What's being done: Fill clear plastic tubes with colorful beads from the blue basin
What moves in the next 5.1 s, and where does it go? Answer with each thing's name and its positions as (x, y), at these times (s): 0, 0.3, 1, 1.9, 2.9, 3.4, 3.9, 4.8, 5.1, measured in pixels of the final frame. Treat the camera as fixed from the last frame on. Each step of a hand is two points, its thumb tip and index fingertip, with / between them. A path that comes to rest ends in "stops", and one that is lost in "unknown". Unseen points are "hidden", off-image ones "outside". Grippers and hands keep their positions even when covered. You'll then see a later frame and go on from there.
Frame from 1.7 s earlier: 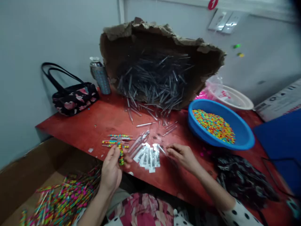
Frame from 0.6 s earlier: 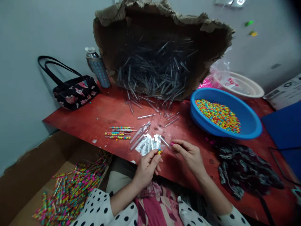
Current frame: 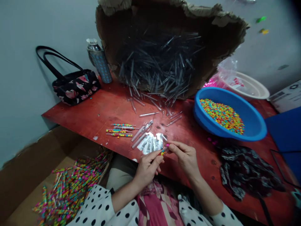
bead-filled clear tube: (161, 155) (160, 155) (158, 155) (155, 153) (154, 155) (158, 155) (155, 153) (158, 155) (156, 154)
small pink cap: (167, 145) (166, 146) (164, 147) (161, 145) (161, 148) (162, 148) (161, 145) (163, 146) (160, 147)
left hand: (162, 157)/(165, 152) (160, 155)/(164, 152) (159, 156)/(164, 154) (157, 154)/(162, 158) (156, 155)/(160, 164) (158, 158)/(163, 155) (155, 155)/(160, 156) (160, 158)/(162, 148) (158, 158)/(159, 151)
right hand: (169, 146)/(167, 142) (168, 151)/(167, 144) (165, 152)/(164, 144) (161, 150)/(159, 142) (160, 153)/(159, 149) (164, 149)/(162, 148) (163, 146)/(163, 143) (165, 148)/(165, 144) (164, 148)/(161, 146)

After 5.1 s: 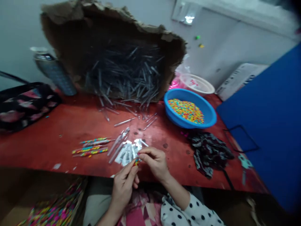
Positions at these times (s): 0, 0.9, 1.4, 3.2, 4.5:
bead-filled clear tube: (136, 163) (164, 158) (176, 158) (174, 164) (175, 169)
small pink cap: (139, 154) (179, 146) (182, 155) stops
teal-handled scissors: (245, 165) (245, 165) (245, 165) hidden (208, 175)
left hand: (138, 167)/(139, 160) (167, 163)/(164, 157) (182, 161)/(177, 158) (178, 160)/(176, 152) (176, 162)/(181, 161)
right hand: (141, 155)/(139, 154) (183, 147)/(180, 145) (239, 161)/(233, 157) unknown

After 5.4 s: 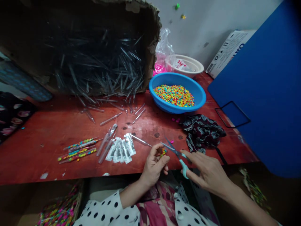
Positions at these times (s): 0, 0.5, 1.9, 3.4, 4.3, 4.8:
bead-filled clear tube: (163, 155) (163, 154) (156, 148) (162, 154) (160, 153) (148, 154)
small pink cap: (172, 142) (172, 142) (172, 142) (167, 144) (164, 147) (152, 146)
teal-handled scissors: (180, 159) (176, 160) (220, 148) stops
left hand: (168, 156)/(164, 147) (169, 156)/(164, 147) (159, 148)/(156, 141) (163, 156)/(166, 150) (162, 154)/(164, 148) (147, 156)/(149, 148)
right hand: (188, 168)/(182, 152) (182, 170)/(177, 155) (217, 147)/(222, 145) (168, 145)/(165, 143) (167, 150)/(163, 146) (166, 144)/(164, 138)

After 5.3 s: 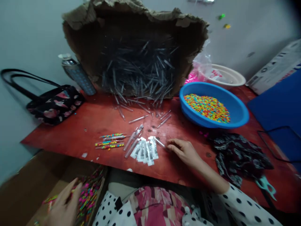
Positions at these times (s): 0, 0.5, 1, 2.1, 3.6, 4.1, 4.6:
bead-filled clear tube: (111, 135) (111, 135) (113, 135) (157, 151) hidden hidden (182, 143)
right hand: (170, 146)/(167, 144) (171, 155)/(169, 153) (126, 134)/(121, 127) (198, 137)/(194, 134) (218, 108)/(215, 109) (212, 101)/(210, 101) (188, 134)/(183, 131)

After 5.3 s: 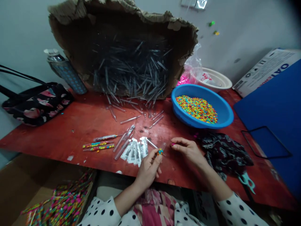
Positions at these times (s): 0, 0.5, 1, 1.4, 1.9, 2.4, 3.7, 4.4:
bead-filled clear tube: (160, 153) (160, 156) (159, 155) (117, 155) hidden hidden hidden hidden
small pink cap: (174, 146) (167, 147) (165, 148) (121, 145) hidden hidden hidden hidden
bead-filled clear tube: (106, 137) (106, 137) (106, 137) (106, 137) (102, 138) (128, 153) (155, 171) (155, 172)
left hand: (160, 156)/(161, 151) (160, 159)/(163, 153) (160, 159)/(163, 153) (115, 161)/(117, 152) (67, 179)/(67, 171) unknown
right hand: (173, 146)/(173, 142) (169, 148)/(166, 144) (166, 153)/(164, 148) (139, 149)/(136, 139) (114, 137)/(113, 138) (136, 161)/(133, 162) (163, 160)/(158, 158) (162, 168)/(160, 162)

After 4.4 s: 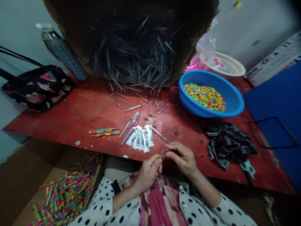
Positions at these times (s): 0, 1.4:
bead-filled clear tube: (161, 156) (162, 150)
left hand: (161, 159)/(164, 165) (164, 147)/(168, 151)
right hand: (168, 154)/(165, 148) (177, 136)/(175, 133)

